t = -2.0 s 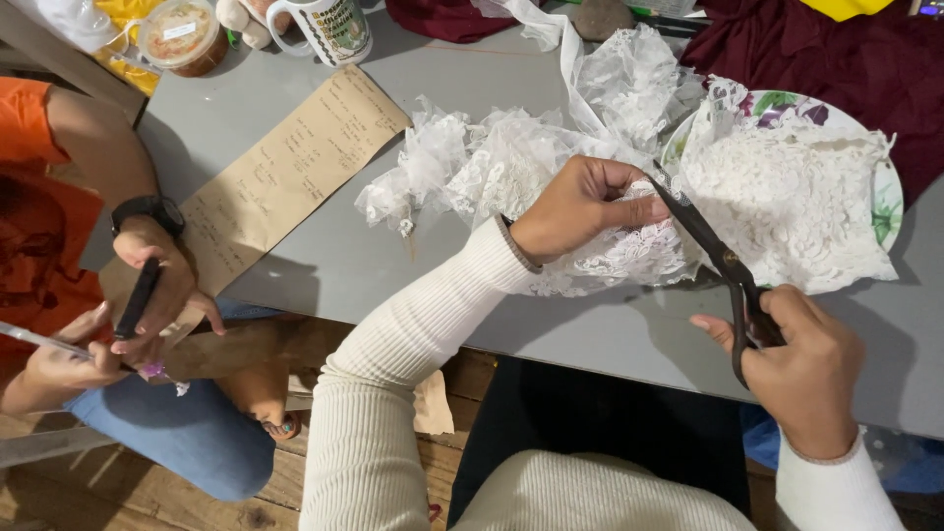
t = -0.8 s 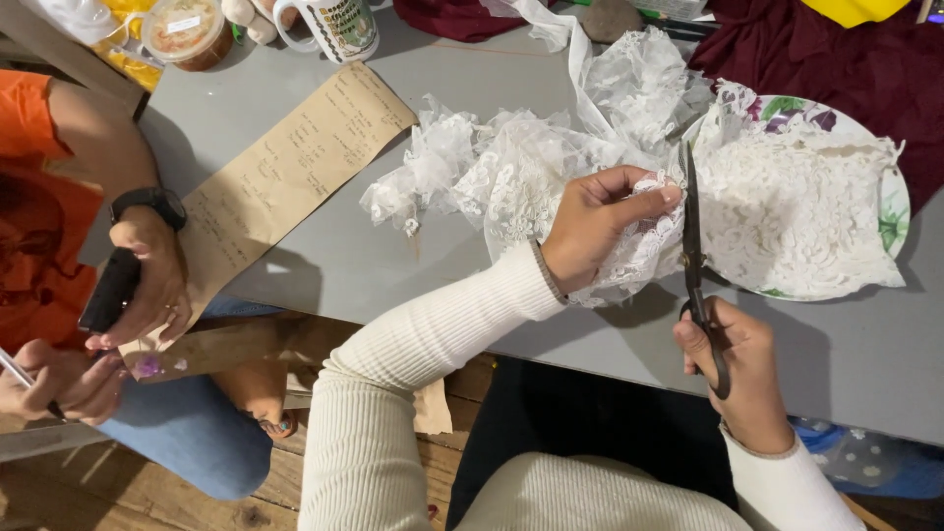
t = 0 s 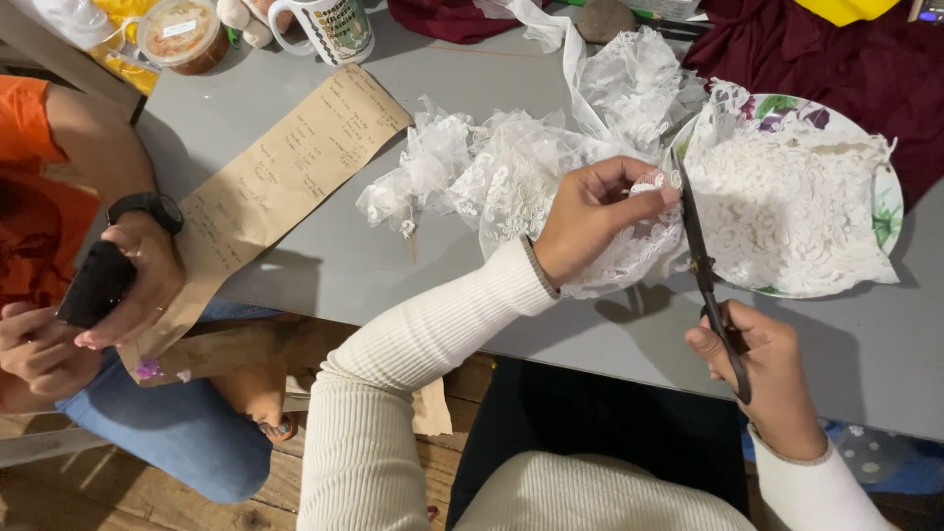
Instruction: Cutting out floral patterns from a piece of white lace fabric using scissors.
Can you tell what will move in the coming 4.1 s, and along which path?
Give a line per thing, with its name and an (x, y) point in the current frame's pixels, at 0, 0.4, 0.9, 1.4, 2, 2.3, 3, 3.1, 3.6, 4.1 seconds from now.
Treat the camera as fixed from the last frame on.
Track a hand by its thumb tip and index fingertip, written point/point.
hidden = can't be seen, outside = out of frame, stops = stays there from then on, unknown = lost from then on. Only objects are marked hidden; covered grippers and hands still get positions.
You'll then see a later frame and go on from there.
black metal scissors: (704, 265) (699, 267) (709, 270) (735, 281) (770, 282) (777, 276) (743, 320) (739, 322) (710, 311) (690, 306)
white floral lace fabric: (572, 207) (569, 208) (571, 208) (572, 208) (570, 209) (577, 216) (609, 238) (603, 231) (606, 174) (586, 183)
left hand: (670, 197)/(667, 191) (667, 188)/(667, 188) (672, 195)/(670, 192) (681, 212)/(681, 211) (684, 226)/(677, 219) (641, 343)/(633, 317) (655, 220)/(683, 200) (658, 218)/(677, 186) (643, 204)/(617, 235) (667, 218)/(646, 179)
right hand: (689, 328)/(703, 350) (685, 332)/(703, 353) (702, 337)/(727, 362) (734, 358)/(763, 367) (783, 370)/(830, 377) (782, 372)/(814, 383) (733, 391)/(736, 428) (726, 387)/(727, 423) (699, 372)/(695, 404) (688, 373)/(678, 385)

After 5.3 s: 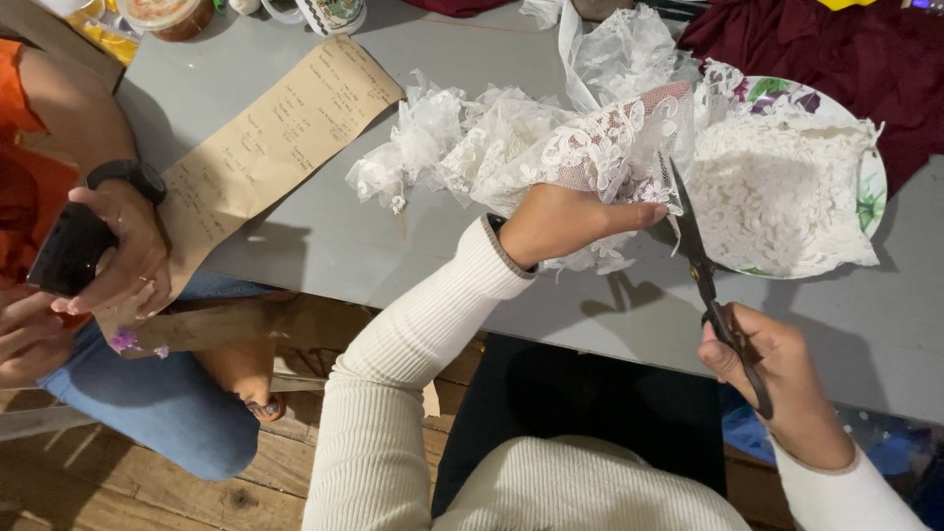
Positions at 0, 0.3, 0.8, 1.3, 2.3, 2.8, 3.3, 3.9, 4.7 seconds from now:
black metal scissors: (701, 270) (708, 273) (721, 276) (703, 276) (768, 239) (779, 236) (751, 237) (723, 235) (718, 241)
white floral lace fabric: (583, 159) (586, 158) (596, 156) (588, 159) (576, 199) (582, 203) (569, 178) (567, 184) (564, 185)
left hand: (646, 237)/(632, 216) (656, 221)/(581, 224) (658, 226)/(578, 223) (640, 242)/(667, 206) (577, 311)/(582, 289) (661, 216)/(659, 189) (664, 164)/(660, 163) (668, 175)/(667, 172) (652, 166)/(651, 131)
right hand: (700, 341)/(714, 363) (706, 351)/(730, 364) (726, 358)/(770, 363) (704, 353)/(711, 360) (740, 319)/(820, 312) (777, 316)/(859, 305) (726, 318)/(790, 321) (682, 310)/(746, 305) (678, 311)/(740, 305)

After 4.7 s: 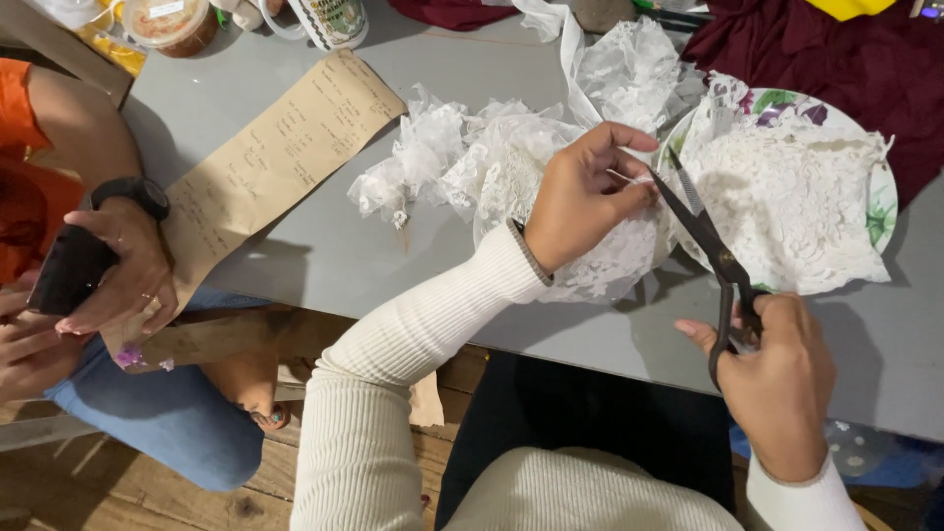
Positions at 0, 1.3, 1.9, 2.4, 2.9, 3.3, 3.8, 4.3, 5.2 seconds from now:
black metal scissors: (724, 260) (700, 251) (697, 253) (705, 258) (733, 267) (741, 266) (751, 256) (760, 274) (698, 271)
white floral lace fabric: (566, 207) (569, 209) (568, 209) (570, 210) (570, 213) (569, 213) (566, 211) (594, 204) (595, 159)
left hand: (656, 188)/(655, 153) (658, 205)/(657, 163) (664, 202)/(661, 146) (666, 205)/(666, 148) (681, 216)/(676, 143) (681, 220)/(674, 138) (624, 328)/(617, 288) (590, 237)/(621, 241) (611, 185)/(598, 134)
right hand: (684, 330)/(748, 325) (657, 313)/(718, 334) (657, 318)/(715, 336) (667, 329)/(721, 341) (731, 352)/(752, 344) (745, 345)/(769, 348) (754, 338)/(779, 348) (780, 365)/(749, 377) (692, 340)/(683, 365)

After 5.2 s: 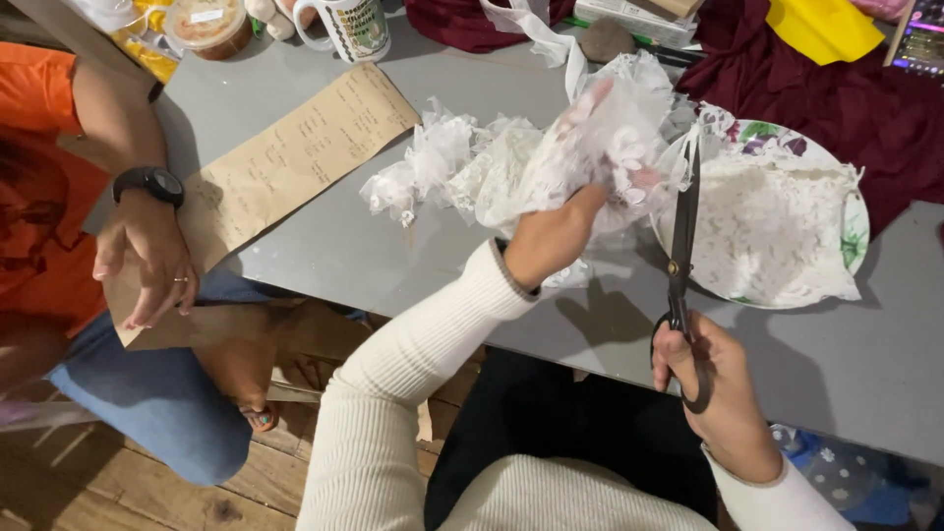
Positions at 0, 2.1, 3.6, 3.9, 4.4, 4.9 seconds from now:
black metal scissors: (679, 268) (702, 290) (713, 293) (712, 297) (689, 294) (676, 278)
white floral lace fabric: (590, 162) (596, 184) (587, 179) (587, 181) stops
left hand: (603, 185)/(592, 138) (592, 227)/(651, 246) (632, 231)/(641, 238) (627, 235)/(644, 242) (657, 210)/(615, 92) (647, 200)/(595, 101)
right hand: (671, 330)/(663, 358) (706, 363)/(721, 384) (730, 369)/(757, 370) (730, 377)/(763, 377) (693, 371)/(703, 381) (665, 342)/(679, 364)

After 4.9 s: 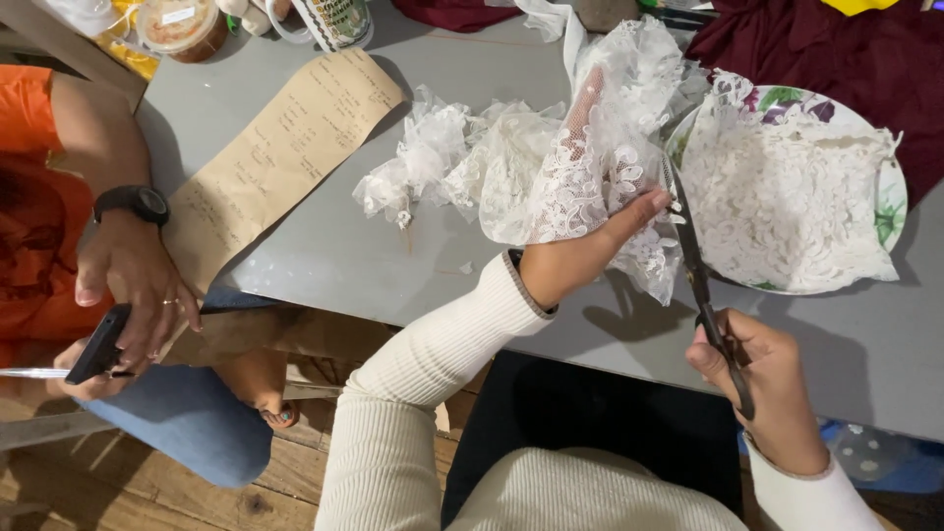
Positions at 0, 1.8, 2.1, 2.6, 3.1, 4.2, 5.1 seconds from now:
black metal scissors: (696, 271) (676, 264) (674, 263) (682, 267) (696, 272) (705, 284) (728, 286)
white floral lace fabric: (587, 177) (581, 186) (579, 185) (583, 183) (587, 177) (591, 179) (604, 210)
left hand: (663, 192)/(599, 83) (663, 225)/(665, 184) (649, 242)/(665, 198) (646, 252)/(666, 200) (604, 201)/(662, 197) (654, 257)/(672, 219) (606, 185)/(626, 190)
right hand: (687, 342)/(703, 363) (663, 330)/(664, 349) (661, 328)/(657, 346) (670, 333)/(670, 350) (694, 344)/(698, 366) (703, 352)/(709, 379) (723, 352)/(735, 381)

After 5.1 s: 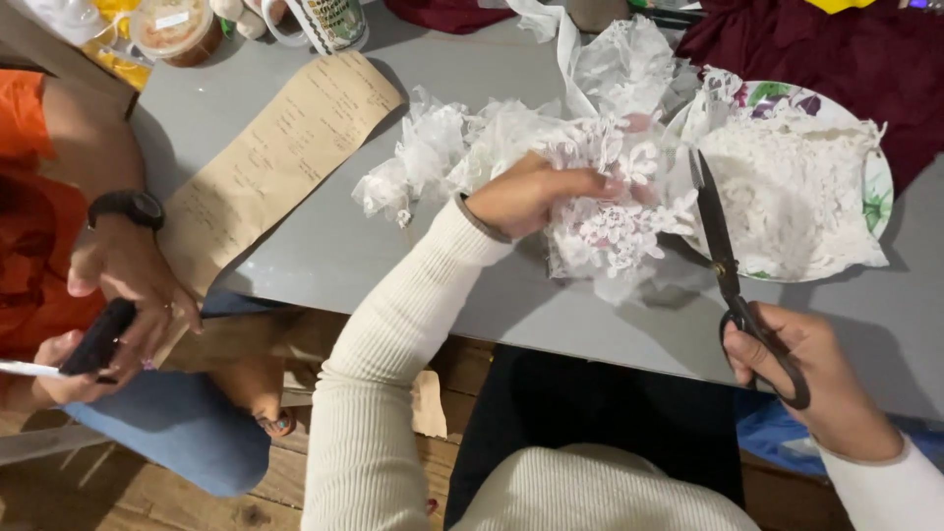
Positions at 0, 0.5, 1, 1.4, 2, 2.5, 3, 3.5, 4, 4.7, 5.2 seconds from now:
black metal scissors: (726, 270) (694, 240) (678, 257) (721, 268) (720, 272) (723, 275) (729, 277) (742, 282) (743, 284) (717, 273) (720, 279)
white floral lace fabric: (605, 199) (609, 152) (599, 149) (661, 114) (647, 152) (649, 154) (649, 156) (649, 169) (653, 168) (658, 160) (659, 159)
left hand: (606, 173)/(625, 179) (594, 143)/(600, 134) (605, 130)/(583, 147) (659, 143)/(691, 98) (645, 187)/(669, 98) (641, 194)/(666, 113) (642, 197)/(663, 114) (630, 204)/(664, 141) (629, 210)/(666, 124) (661, 214)/(658, 108) (663, 217)/(661, 111)
right hand: (723, 333)/(735, 362) (685, 298)/(682, 332) (665, 314)/(667, 354) (711, 327)/(705, 359) (739, 345)/(717, 352) (733, 347)/(731, 360) (739, 355)/(753, 364) (774, 366)/(798, 361) (772, 370)/(795, 361) (718, 337)/(712, 359) (721, 341)/(727, 374)

